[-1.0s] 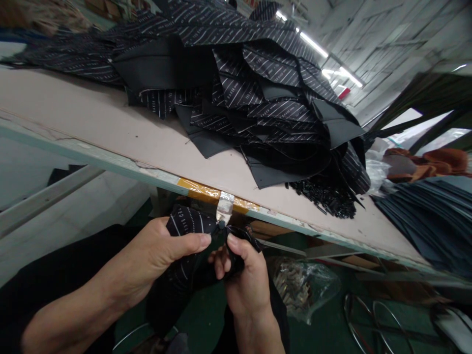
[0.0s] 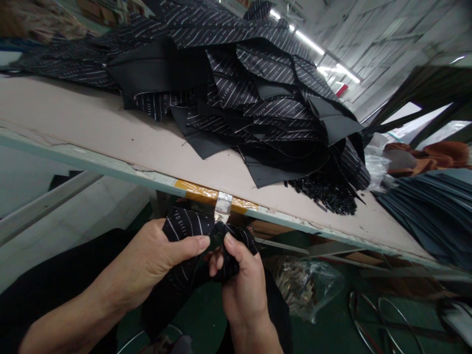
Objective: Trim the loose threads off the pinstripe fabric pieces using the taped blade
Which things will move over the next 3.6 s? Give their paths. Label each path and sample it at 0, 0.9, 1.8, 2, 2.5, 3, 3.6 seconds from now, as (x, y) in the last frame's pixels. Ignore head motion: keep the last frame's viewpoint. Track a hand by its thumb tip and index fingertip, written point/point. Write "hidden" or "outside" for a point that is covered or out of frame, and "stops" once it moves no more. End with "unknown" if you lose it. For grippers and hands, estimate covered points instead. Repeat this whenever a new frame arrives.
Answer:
black pinstripe fabric piece with zipper: (192, 256) (208, 251) (198, 264) (198, 264) (198, 264) (198, 264) (208, 250)
left hand: (216, 242)/(215, 256) (210, 230)/(208, 238) (220, 240)/(216, 245) (221, 240)/(217, 245) (219, 240)/(218, 245) (220, 241)/(217, 246) (208, 258)/(207, 253)
right hand: (227, 234)/(223, 258) (220, 244)/(215, 234) (223, 248)/(217, 263) (223, 249)/(221, 269) (223, 248)/(218, 265) (224, 247)/(217, 258) (220, 243)/(216, 241)

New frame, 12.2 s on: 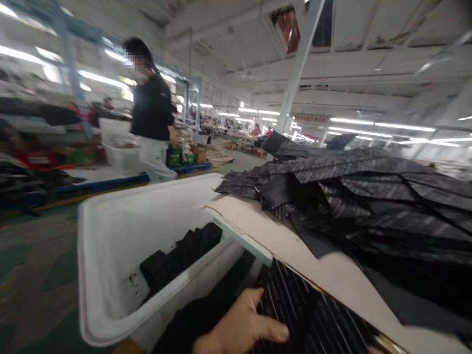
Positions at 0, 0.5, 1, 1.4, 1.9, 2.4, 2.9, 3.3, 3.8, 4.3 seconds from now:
black pinstripe fabric piece with zipper: (310, 315) outside outside outside outside outside outside outside outside (366, 328)
left hand: (291, 329)/(285, 299) outside outside outside outside outside outside outside (349, 341)/outside (372, 272)/(365, 276)

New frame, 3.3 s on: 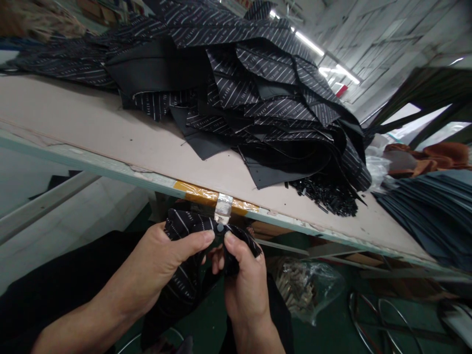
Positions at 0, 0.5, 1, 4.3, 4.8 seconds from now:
black pinstripe fabric piece with zipper: (192, 265) (208, 255) (226, 212) (181, 319) (175, 317)
left hand: (220, 234)/(213, 252) (210, 228)/(208, 241) (242, 160)/(237, 167) (175, 309)/(169, 321) unknown
right hand: (226, 234)/(224, 259) (227, 245)/(224, 249) (251, 174)/(250, 184) (241, 250)/(231, 239) (214, 237)/(211, 249)

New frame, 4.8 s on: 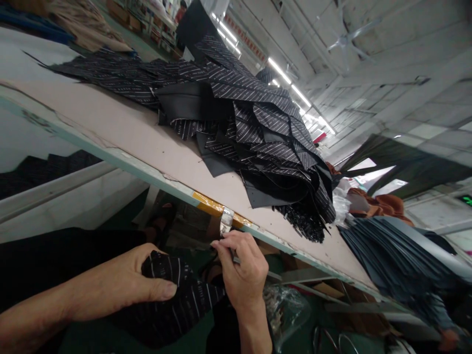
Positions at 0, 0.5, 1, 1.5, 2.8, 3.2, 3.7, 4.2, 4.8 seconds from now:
black pinstripe fabric piece with zipper: (185, 301) (183, 297) (202, 295) (206, 285) (201, 266) (204, 265) (204, 265) (204, 262) (207, 262)
right hand: (220, 241)/(219, 249) (241, 251)/(241, 236) (211, 281)/(211, 276) (220, 273)/(222, 270) (229, 245)/(227, 263) (230, 242)/(228, 259) (232, 241)/(231, 255) (230, 242)/(229, 257) (231, 237)/(228, 246)

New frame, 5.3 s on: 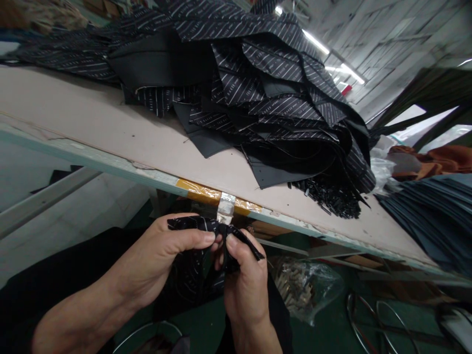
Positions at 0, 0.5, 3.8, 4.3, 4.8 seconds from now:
right hand: (228, 237)/(225, 250) (228, 240)/(226, 254) (33, 203)/(59, 146) (307, 172)/(313, 164) (300, 162)/(304, 160)

